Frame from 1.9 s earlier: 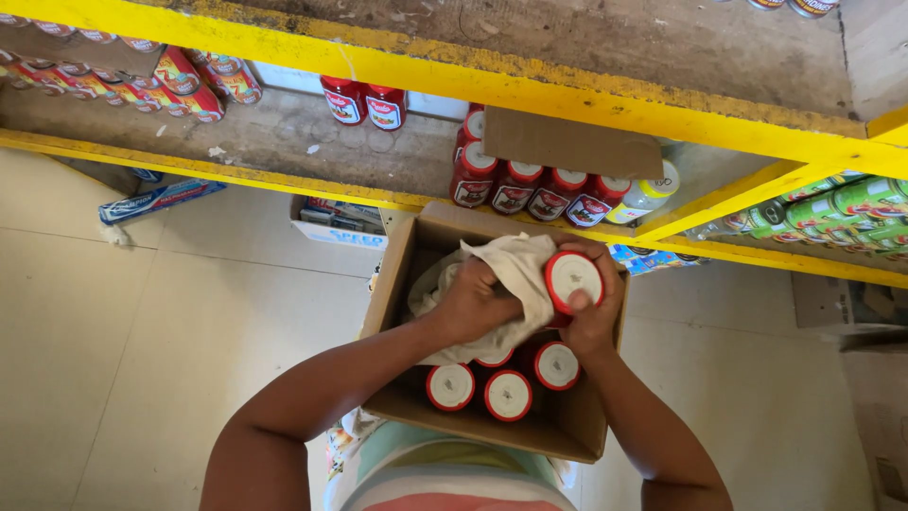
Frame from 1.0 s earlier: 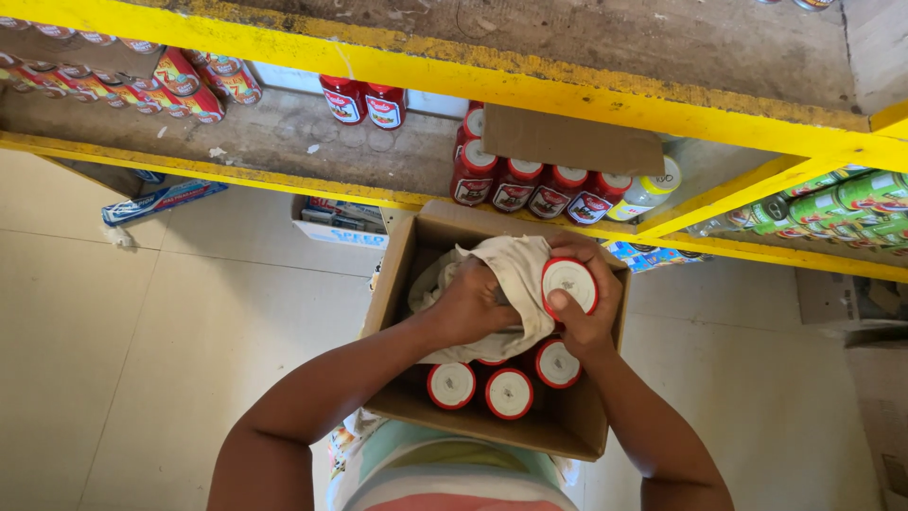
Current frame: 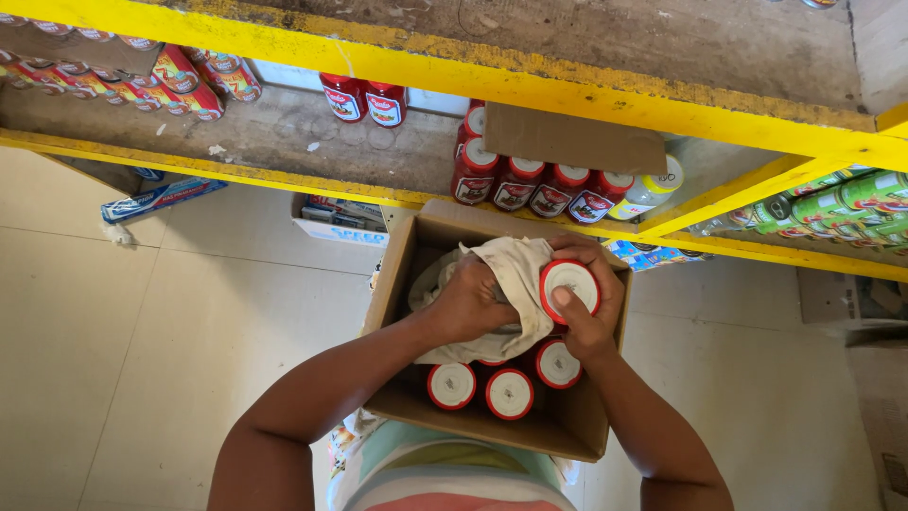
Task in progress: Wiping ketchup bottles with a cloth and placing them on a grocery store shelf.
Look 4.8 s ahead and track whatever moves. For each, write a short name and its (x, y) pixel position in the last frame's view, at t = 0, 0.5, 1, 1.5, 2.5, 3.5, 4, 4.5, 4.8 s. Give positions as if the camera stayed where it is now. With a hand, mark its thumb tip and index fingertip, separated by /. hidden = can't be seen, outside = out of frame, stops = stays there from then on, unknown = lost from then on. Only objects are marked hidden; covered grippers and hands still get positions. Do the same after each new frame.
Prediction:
red ketchup jar with white-topped lid: (569, 291) (569, 291) (568, 291) (569, 283) (547, 283) (563, 292) stops
left hand: (539, 313)/(534, 290) (537, 311)/(530, 292) (536, 307)/(532, 289) (546, 310)/(538, 284) (533, 319)/(537, 275) (543, 315)/(536, 285) (530, 302)/(533, 274) (525, 313)/(534, 264) (546, 317)/(542, 281)
right hand: (555, 291)/(554, 261) (556, 291)/(553, 259) (555, 289)/(553, 259) (562, 285)/(558, 253) (555, 323)/(553, 247) (585, 282)/(566, 260) (622, 319)/(552, 250) (600, 313)/(545, 263) (600, 287)/(550, 259)

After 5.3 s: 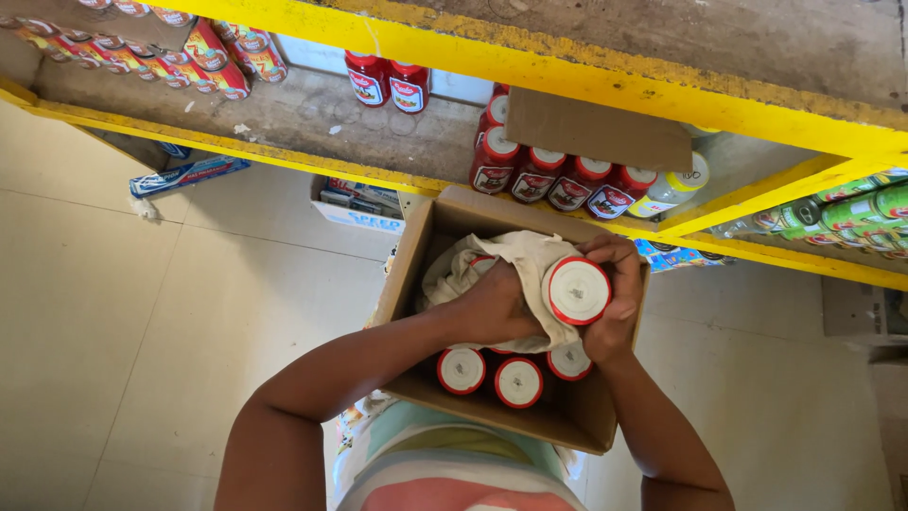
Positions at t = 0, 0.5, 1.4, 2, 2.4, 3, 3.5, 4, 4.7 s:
red ketchup jar with white-topped lid: (576, 291) (580, 291) (581, 292) (589, 273) (600, 267) (592, 302) (598, 282) (607, 267) (616, 271)
beige wiping cloth: (516, 273) (514, 278) (516, 282) (521, 279) (528, 272) (518, 307) (518, 282) stops
left hand: (562, 327)/(566, 282) (561, 312)/(561, 277) (559, 301)/(548, 288) (542, 314)/(552, 286) (550, 296)/(557, 284) (548, 318)/(559, 291) (567, 350)/(573, 297) (563, 340)/(575, 270) (551, 288)/(562, 250)
right hand: (633, 314)/(588, 262) (559, 336)/(575, 255) (572, 297)/(572, 258) (552, 312)/(595, 223) (623, 254)/(635, 217) (660, 304)/(626, 238) (632, 282)/(627, 219) (688, 279)/(646, 211) (695, 232)/(640, 212)

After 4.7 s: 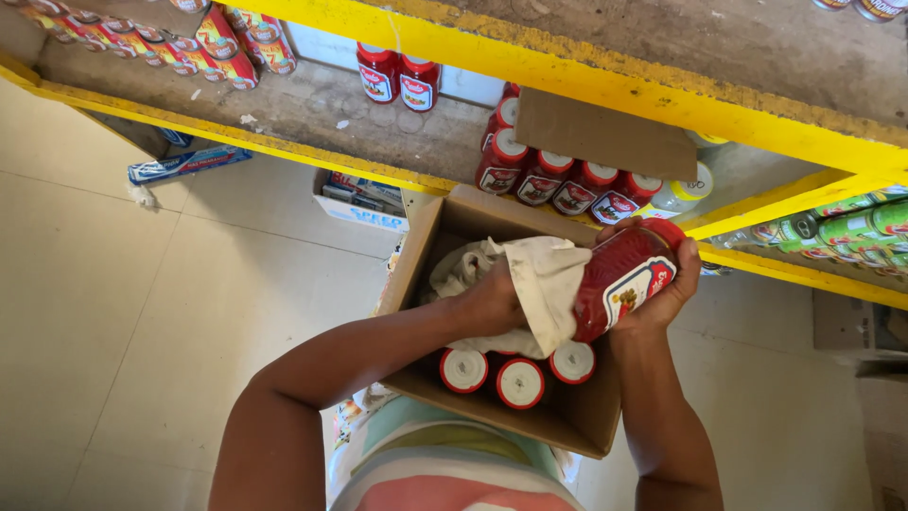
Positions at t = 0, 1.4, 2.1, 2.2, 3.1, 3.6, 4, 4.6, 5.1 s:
red ketchup jar with white-topped lid: (621, 278) (601, 284) (606, 283) (609, 284) (607, 287) (607, 291) (611, 294) (626, 281) (599, 290)
left hand: (558, 292)/(570, 255) (574, 284)/(577, 255) (570, 313)/(574, 263) (570, 310)/(574, 262) (575, 299)/(581, 261) (575, 322)/(574, 287) (575, 325)/(579, 285) (557, 319)/(571, 292) (546, 258)/(558, 266)
right hand: (701, 243)/(646, 220) (598, 291)/(632, 244) (599, 300)/(638, 247) (608, 295)/(646, 242) (601, 306)/(639, 249) (593, 315)/(637, 254) (609, 317)/(643, 254) (687, 271)/(671, 231) (665, 293)/(678, 239)

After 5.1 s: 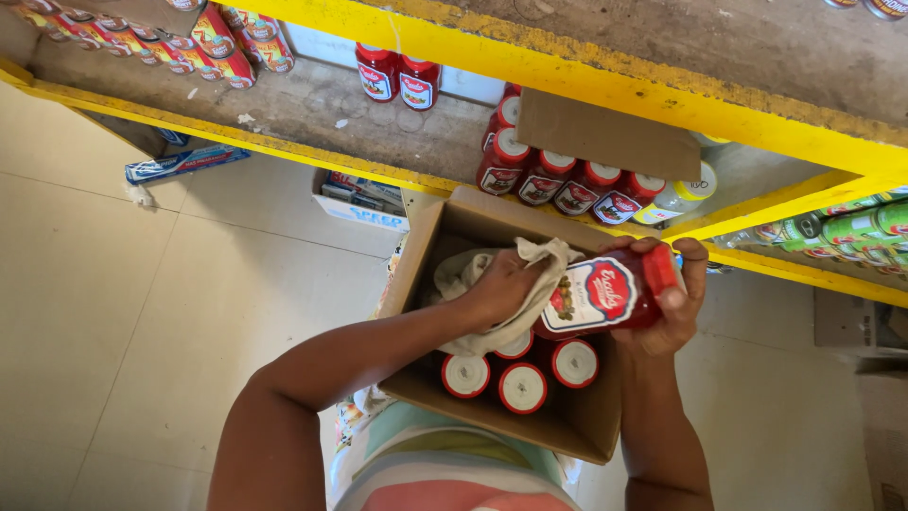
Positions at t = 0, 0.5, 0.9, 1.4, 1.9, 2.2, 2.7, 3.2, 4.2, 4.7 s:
red ketchup jar with white-topped lid: (602, 292) (617, 285) (615, 283) (607, 284) (594, 302) (611, 291) (590, 311) (631, 278) (630, 284) (618, 284)
beige wiping cloth: (516, 295) (546, 278) (539, 273) (527, 273) (515, 271) (529, 276) (516, 268) (542, 290) (537, 292) (476, 298)
left hand: (547, 259)/(559, 267) (565, 297)/(554, 294) (588, 303)/(584, 287) (571, 297)/(570, 307) (562, 279)/(575, 277) (582, 318)/(576, 314) (559, 273)/(584, 260) (538, 320)/(563, 300) (562, 316)/(567, 287) (481, 350)/(480, 351)
right hand: (668, 295)/(681, 241) (615, 285)/(648, 250) (606, 287)/(645, 249) (584, 296)/(633, 256) (547, 327)/(615, 273) (588, 315)/(638, 263) (544, 349)/(617, 286) (741, 268)/(682, 224) (735, 254)/(660, 237) (737, 310)/(713, 245)

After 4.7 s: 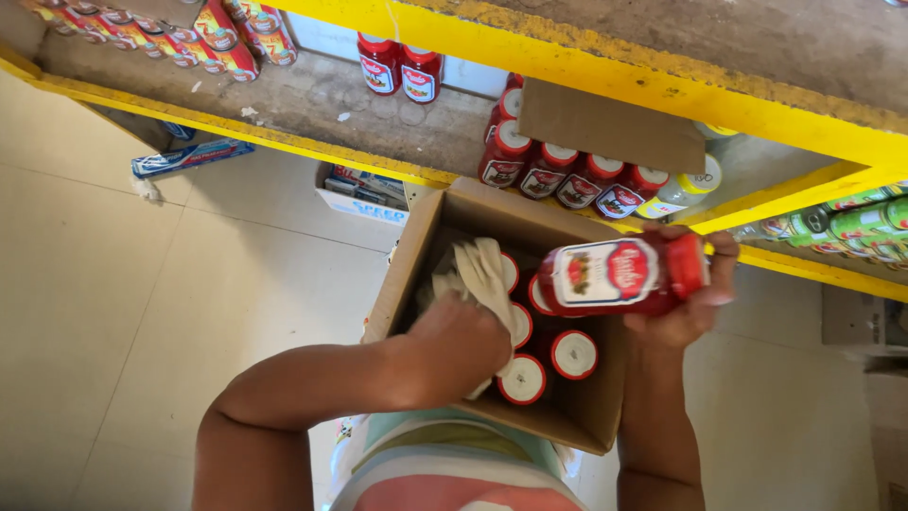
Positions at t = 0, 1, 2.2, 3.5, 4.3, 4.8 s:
red ketchup jar with white-topped lid: (617, 275) (591, 293) (366, 88) (373, 85) (358, 92) (358, 92)
beige wiping cloth: (475, 291) (475, 324) (475, 324) (475, 324) (467, 351) (468, 337)
left hand: (479, 342)/(478, 343) (583, 327)/(615, 247) (384, 99)/(349, 61) (392, 92)/(351, 45) (495, 307)/(498, 313) (515, 297)/(512, 284)
right hand: (737, 300)/(713, 236) (553, 330)/(631, 204) (670, 305)/(662, 208) (636, 291)/(627, 218) (564, 267)/(573, 248) (537, 283)/(545, 259)

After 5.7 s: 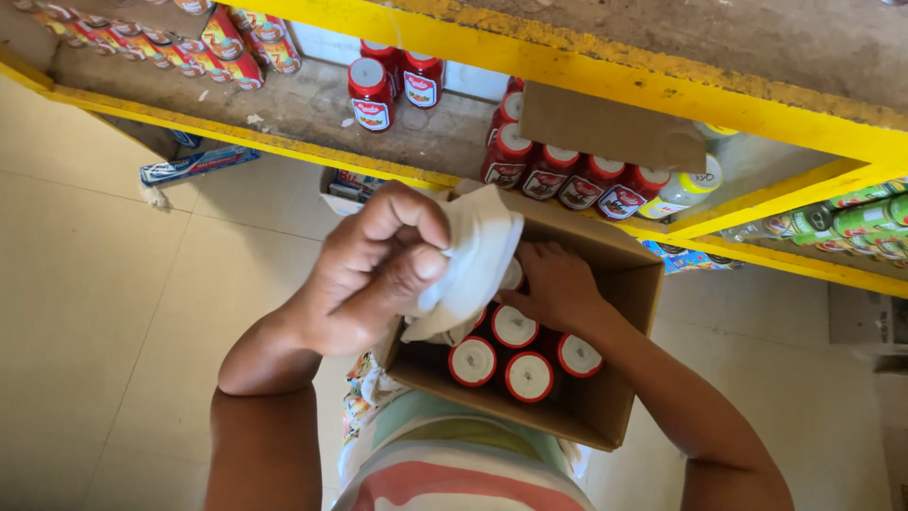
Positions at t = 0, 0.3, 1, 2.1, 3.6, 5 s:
beige wiping cloth: (465, 265) (459, 267) (457, 250) (521, 269) (529, 263) (514, 268)
red ketchup jar with white-topped lid: hidden hidden (571, 289) (562, 266) (568, 273) (566, 260)
left hand: (432, 256)/(443, 243) (438, 237)/(455, 219) (434, 208)/(461, 197) (544, 296)/(547, 231) (574, 319)/(575, 267) (575, 332)/(554, 279)
right hand: (501, 291)/(516, 251) (495, 297)/(509, 250) (566, 318)/(578, 264) (523, 282)/(548, 221) (520, 305)/(544, 233) (504, 298)/(537, 227)

